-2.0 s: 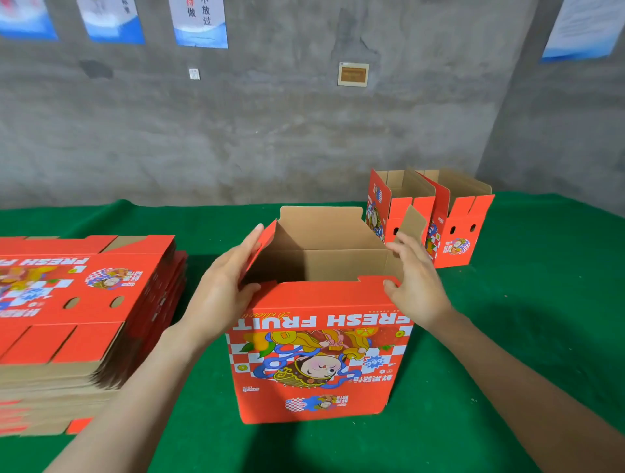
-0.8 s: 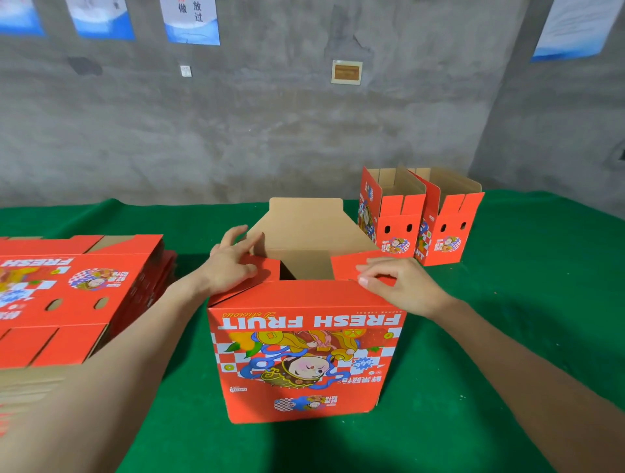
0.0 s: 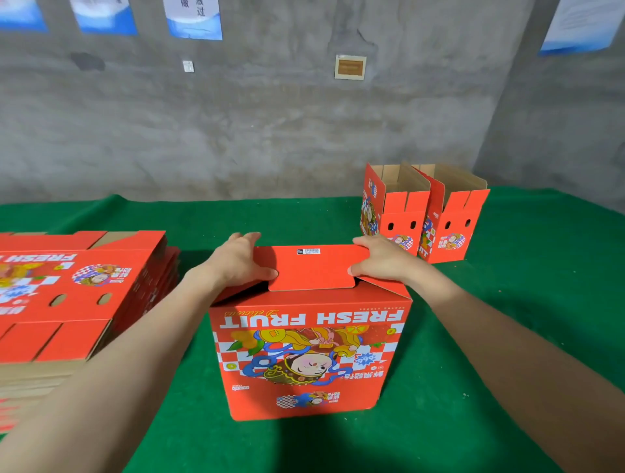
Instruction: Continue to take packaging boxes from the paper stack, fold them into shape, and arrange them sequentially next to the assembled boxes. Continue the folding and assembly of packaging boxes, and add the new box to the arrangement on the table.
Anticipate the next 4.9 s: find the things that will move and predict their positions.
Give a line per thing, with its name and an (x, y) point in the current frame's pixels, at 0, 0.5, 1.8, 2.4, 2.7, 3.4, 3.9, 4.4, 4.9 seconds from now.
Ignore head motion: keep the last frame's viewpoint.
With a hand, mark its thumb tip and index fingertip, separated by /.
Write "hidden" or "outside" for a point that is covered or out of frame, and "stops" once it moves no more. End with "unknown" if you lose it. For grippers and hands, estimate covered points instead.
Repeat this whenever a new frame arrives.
red fruit packaging box: (309, 330) (310, 331) (288, 266) (333, 278) (328, 290) (337, 243) (369, 210) (390, 208) (381, 213)
left hand: (277, 273)/(257, 231) (280, 282)/(257, 249) (193, 242)/(196, 265) (272, 276)/(277, 264) (292, 309)/(299, 301) (286, 338)/(287, 315) (271, 328)/(282, 316) (272, 329)/(277, 319) (229, 289)/(221, 271)
right hand: (346, 270)/(353, 236) (345, 277)/(354, 243) (380, 236)/(366, 242) (339, 322)/(331, 294) (336, 375)/(319, 330) (352, 312)/(331, 271) (377, 251)/(359, 224) (384, 251)/(379, 226) (293, 267)/(286, 250)

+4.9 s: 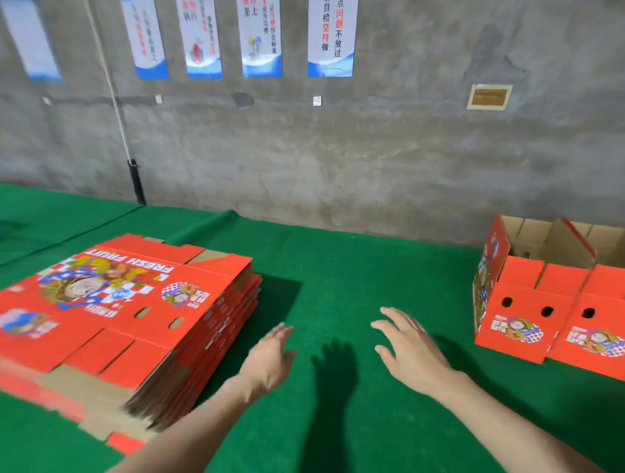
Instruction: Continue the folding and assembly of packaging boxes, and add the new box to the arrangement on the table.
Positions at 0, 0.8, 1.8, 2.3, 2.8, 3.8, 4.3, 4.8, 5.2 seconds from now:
red fruit packaging box: (112, 302) (56, 326) (230, 317) (312, 424) outside outside outside outside outside
left hand: (294, 347)/(290, 321) (203, 398)/(180, 344) (162, 301)/(135, 265) (231, 285)/(236, 278) (218, 330)/(231, 316) (236, 338)/(250, 340) (256, 330)/(266, 315) (285, 365)/(270, 296) (283, 364)/(277, 284)
right hand: (375, 342)/(370, 317) (234, 386)/(250, 386) (395, 339)/(393, 315) (534, 468)/(536, 430) (430, 342)/(450, 367) (486, 393)/(485, 450) (532, 414)/outside (507, 427)/(547, 365) (466, 400)/(471, 335)

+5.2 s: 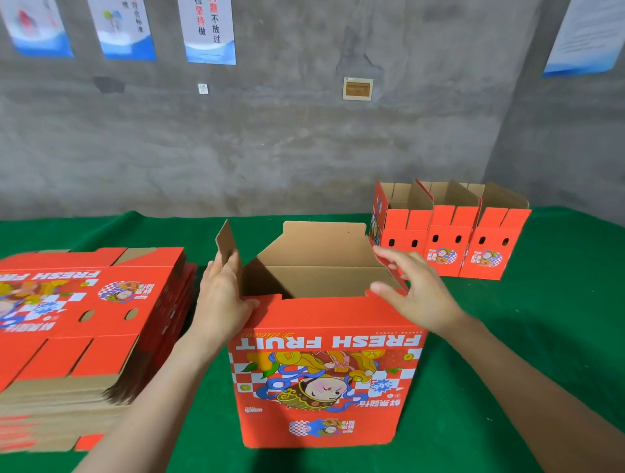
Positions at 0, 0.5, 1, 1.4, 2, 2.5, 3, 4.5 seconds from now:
red fruit packaging box: (324, 343) (324, 340) (324, 344) (323, 349) (323, 353) (324, 355) (320, 354) (338, 292)
left hand: (255, 302)/(236, 246) (254, 303)/(243, 241) (284, 297)/(290, 258) (263, 286)/(261, 240) (295, 299)/(269, 259) (296, 302)/(267, 270) (252, 282)/(240, 318) (288, 299)/(288, 283)
right hand: (373, 280)/(370, 242) (375, 246)/(348, 240) (363, 288)/(363, 252) (370, 285)/(356, 260) (357, 295)/(354, 268) (355, 294)/(353, 264) (398, 324)/(397, 341) (345, 337)/(352, 323)

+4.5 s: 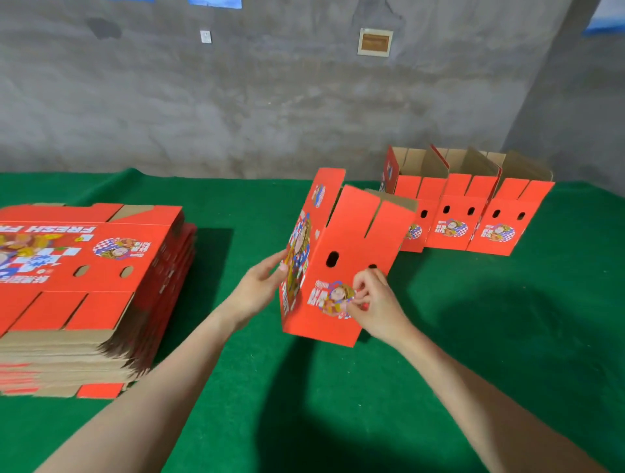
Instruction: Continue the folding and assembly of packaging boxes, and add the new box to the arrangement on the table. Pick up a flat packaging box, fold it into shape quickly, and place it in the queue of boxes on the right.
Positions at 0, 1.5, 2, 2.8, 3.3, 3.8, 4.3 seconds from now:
red fruit packaging box: (340, 258) (367, 195) (402, 195) (392, 194) stops
red fruit packaging box: (70, 263) (70, 263) (70, 263) (70, 263) (48, 290) (128, 278) (272, 250)
left hand: (287, 264)/(288, 248) (287, 308)/(295, 298) (288, 310)/(296, 295) (172, 248)/(140, 222) (165, 323)/(132, 293) (180, 289)/(176, 263) (157, 210)/(104, 193)
right hand: (345, 305)/(353, 291) (374, 245)/(355, 209) (406, 241)/(394, 211) (275, 285)/(269, 270) (213, 312)/(222, 302) (213, 263)/(213, 258) (373, 250)/(366, 235)

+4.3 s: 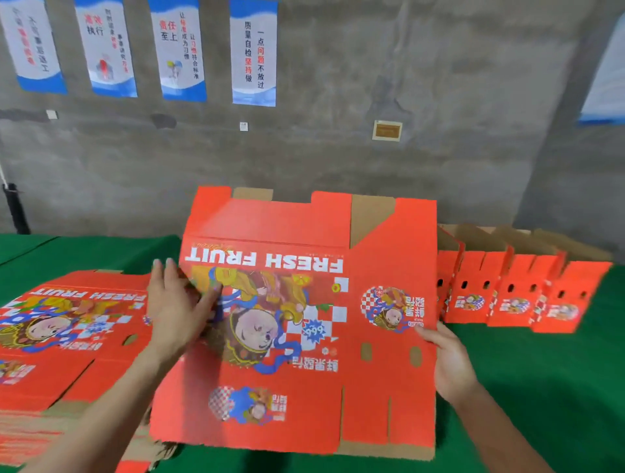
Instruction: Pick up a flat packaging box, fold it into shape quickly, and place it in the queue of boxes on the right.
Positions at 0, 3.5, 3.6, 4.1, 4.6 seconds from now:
red fruit packaging box: (303, 320) (344, 363) (348, 366) (362, 388) (357, 389)
left hand: (217, 285)/(174, 269) (312, 293)/(308, 262) (310, 311)/(307, 278) (283, 299)/(273, 267) (313, 356)/(290, 279)
right hand: (411, 329)/(403, 314) (456, 296)/(445, 303) (458, 297)/(467, 318) (463, 325)/(472, 356) (446, 338)/(456, 356)

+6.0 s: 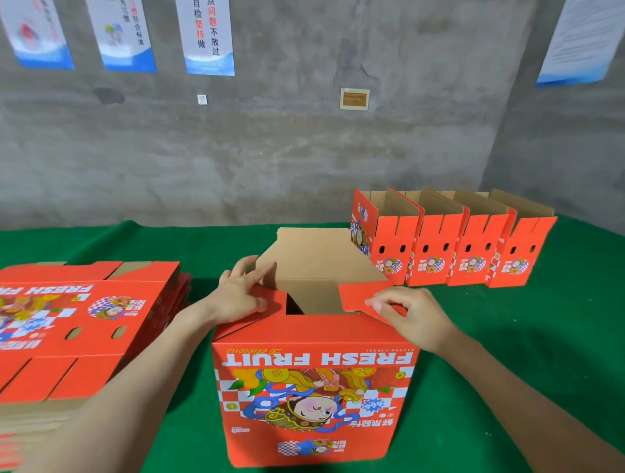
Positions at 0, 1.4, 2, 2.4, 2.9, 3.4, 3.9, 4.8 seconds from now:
red fruit packaging box: (312, 359) (313, 370) (314, 367) (307, 364) (290, 309) (306, 282) (324, 319) (326, 265)
left hand: (264, 305)/(274, 261) (283, 312)/(263, 281) (261, 293)/(238, 271) (237, 291)/(235, 295) (200, 269)/(198, 278) (223, 305)/(210, 286) (287, 307)/(286, 296) (290, 345)/(290, 335)
right hand: (375, 305)/(365, 299) (352, 308)/(353, 274) (354, 307)/(355, 275) (383, 321)/(379, 348) (372, 274)/(371, 254) (356, 326)/(368, 270) (331, 391)/(313, 356) (338, 324)/(317, 288)

